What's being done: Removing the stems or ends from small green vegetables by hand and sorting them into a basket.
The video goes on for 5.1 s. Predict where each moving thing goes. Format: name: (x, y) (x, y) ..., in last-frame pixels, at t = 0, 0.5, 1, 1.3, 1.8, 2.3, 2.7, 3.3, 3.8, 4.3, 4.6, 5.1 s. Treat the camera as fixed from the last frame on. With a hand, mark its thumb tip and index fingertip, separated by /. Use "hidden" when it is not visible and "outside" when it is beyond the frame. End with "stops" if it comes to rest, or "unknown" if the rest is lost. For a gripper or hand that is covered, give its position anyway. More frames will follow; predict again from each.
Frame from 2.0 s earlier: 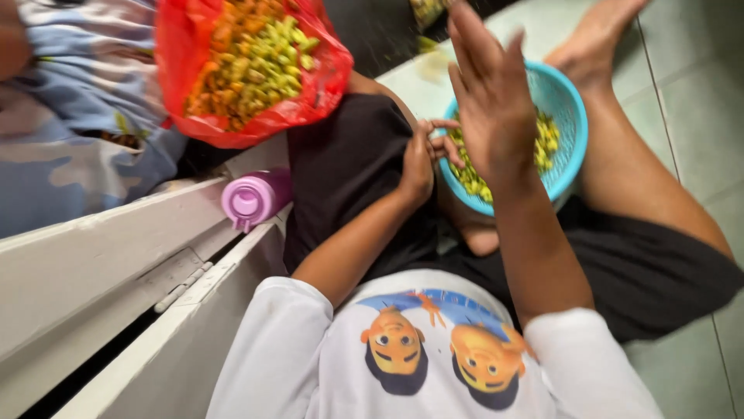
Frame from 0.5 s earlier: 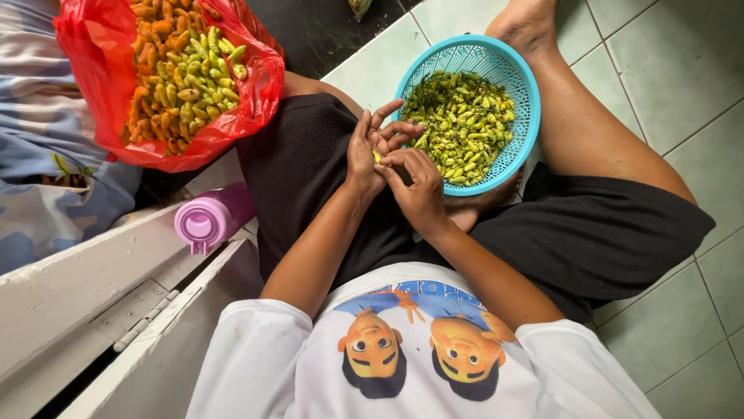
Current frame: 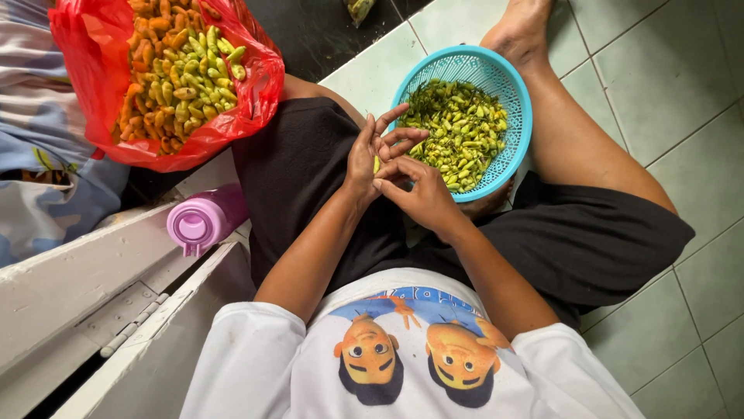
small green chili: hidden hidden (438, 136) (455, 140) (373, 162) hidden hidden hidden hidden hidden hidden hidden
left hand: (370, 115)/(405, 105) (356, 112)/(395, 99) (364, 110)/(407, 96) (365, 111)/(410, 98) (362, 115)/(404, 98) (363, 110)/(406, 95) (367, 111)/(413, 99) (378, 116)/(423, 107) (375, 111)/(415, 98) stops
right hand: (375, 185)/(377, 178) (428, 118)/(426, 107) (443, 132)/(448, 123) (467, 139)/(471, 128) (378, 170)/(382, 166) (381, 185)/(382, 180) (391, 187)/(389, 178) (380, 172)/(386, 172) (452, 144)/(441, 134) (442, 134)/(440, 116) (454, 132)/(447, 129) (447, 127)/(445, 121)

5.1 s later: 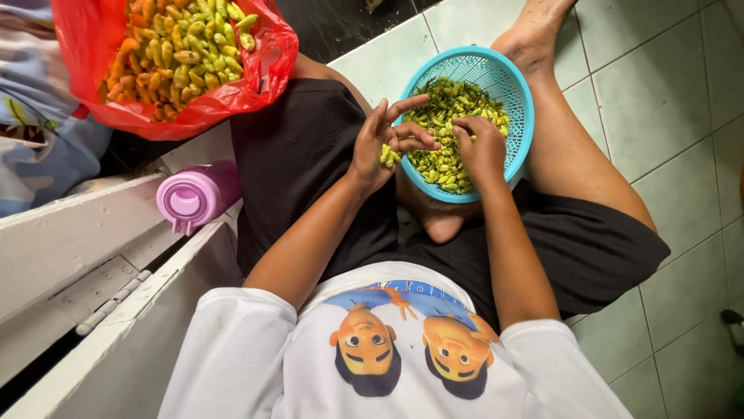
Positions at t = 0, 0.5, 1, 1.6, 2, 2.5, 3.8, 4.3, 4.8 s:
handful of green chilies: (388, 156) (385, 153) (391, 150) (385, 150) (387, 147) (385, 147) (374, 148) (376, 149) (378, 160)
left hand: (381, 100)/(424, 94) (380, 102)/(425, 92) (387, 101)/(430, 97) (384, 103)/(414, 84) (387, 106)/(409, 78) (379, 98)/(411, 79) (369, 99)/(413, 87) (377, 105)/(417, 96) (372, 107)/(416, 97)
right hand: (453, 127)/(453, 121) (388, 144)/(389, 137) (398, 133)/(398, 131) (444, 119)/(441, 109) (442, 134)/(445, 128) (420, 130)/(423, 123) (370, 149)/(374, 147) (370, 166)/(371, 167) (427, 167)/(425, 164)

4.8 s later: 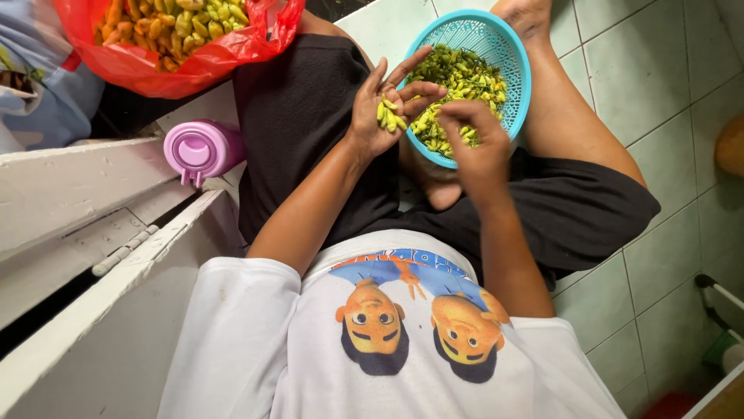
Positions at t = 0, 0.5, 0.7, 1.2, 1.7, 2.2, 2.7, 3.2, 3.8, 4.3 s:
handful of green chilies: (389, 116) (387, 115) (387, 117) (383, 122) (378, 120) (382, 116) (395, 108) (389, 103) (386, 99) (386, 94)
left hand: (385, 59)/(428, 50) (379, 59)/(421, 49) (377, 61)/(419, 50) (375, 68)/(416, 55) (369, 66)/(407, 53) (374, 57)/(410, 52) (392, 52)/(428, 53) (380, 47)/(420, 45) (381, 47)/(417, 45) (379, 44)/(415, 41)
right hand: (443, 117)/(442, 112) (464, 161)/(467, 140) (448, 165)/(442, 151) (438, 169)/(429, 151) (429, 163)/(425, 149) (411, 148)/(411, 135) (458, 139)/(457, 128) (453, 94)/(450, 79) (460, 123)/(459, 110) (425, 114)/(426, 103)

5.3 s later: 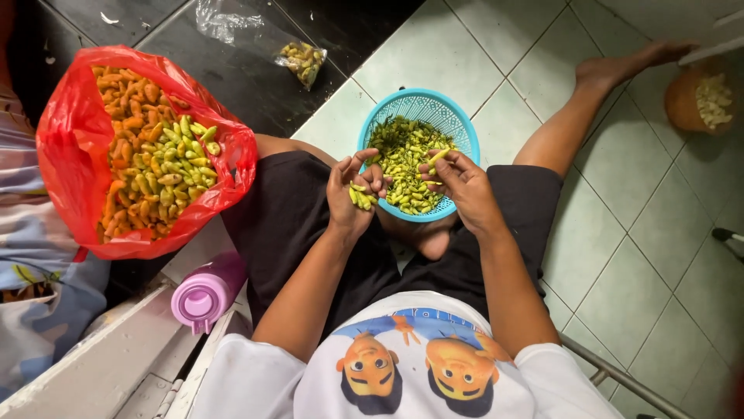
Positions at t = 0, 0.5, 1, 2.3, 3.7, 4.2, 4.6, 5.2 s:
small green chili: (438, 157) (445, 158) (375, 188) (364, 190) hidden hidden hidden hidden
right hand: (438, 158)/(431, 151) (439, 157)/(442, 145) (383, 197)/(385, 207) (391, 195)/(404, 188) (351, 214)/(367, 216) (432, 177)/(427, 173) (398, 195)/(399, 186) (365, 211)/(370, 205)

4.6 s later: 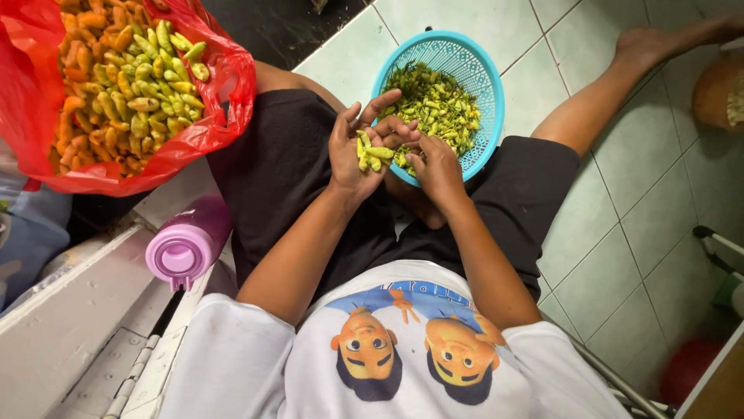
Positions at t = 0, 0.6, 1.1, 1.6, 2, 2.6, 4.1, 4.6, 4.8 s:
handful of green chilies: (371, 152) (372, 152) (371, 150) (372, 151) (367, 150) (371, 152) (316, 57) hidden hidden
left hand: (352, 106)/(396, 90) (352, 105)/(399, 90) (353, 107)/(397, 91) (356, 106)/(400, 90) (355, 101)/(399, 91) (350, 104)/(398, 88) (381, 114)/(406, 113) (368, 110)/(394, 112) (371, 113)/(395, 108)
right hand: (408, 156)/(411, 146) (379, 174)/(386, 169) (371, 168)/(373, 181) (368, 179)/(366, 181) (416, 167)/(412, 153) (396, 168)/(399, 148) outside (471, 64)/(473, 50) (447, 95)/(445, 83)

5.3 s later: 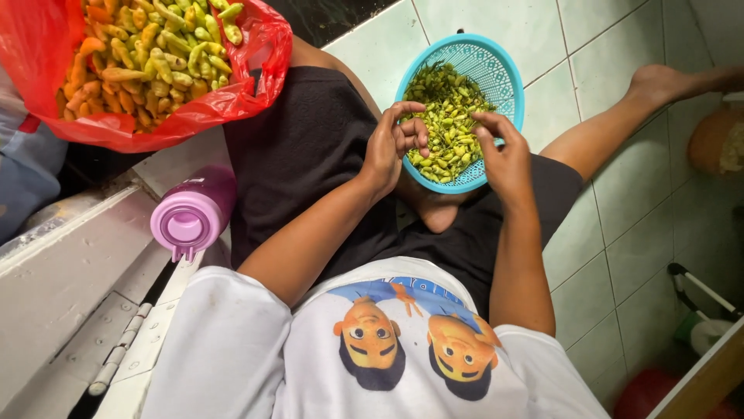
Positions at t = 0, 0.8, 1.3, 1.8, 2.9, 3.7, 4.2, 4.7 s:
small green chili: hidden hidden hidden hidden hidden hidden (478, 147) (397, 146)
left hand: (397, 109)/(422, 108) (396, 103)/(424, 101) (397, 105)/(427, 101) (389, 97)/(430, 94) (407, 104)/(444, 96) (390, 94)/(441, 90) (393, 92)/(446, 88) (402, 98)/(447, 94)
right hand: (479, 127)/(472, 114) (398, 147)/(405, 142) (392, 169)/(400, 165) (453, 125)/(451, 117) (397, 162)/(404, 163) (453, 123)/(448, 115) (477, 152)/(484, 134) (392, 157)/(398, 157)

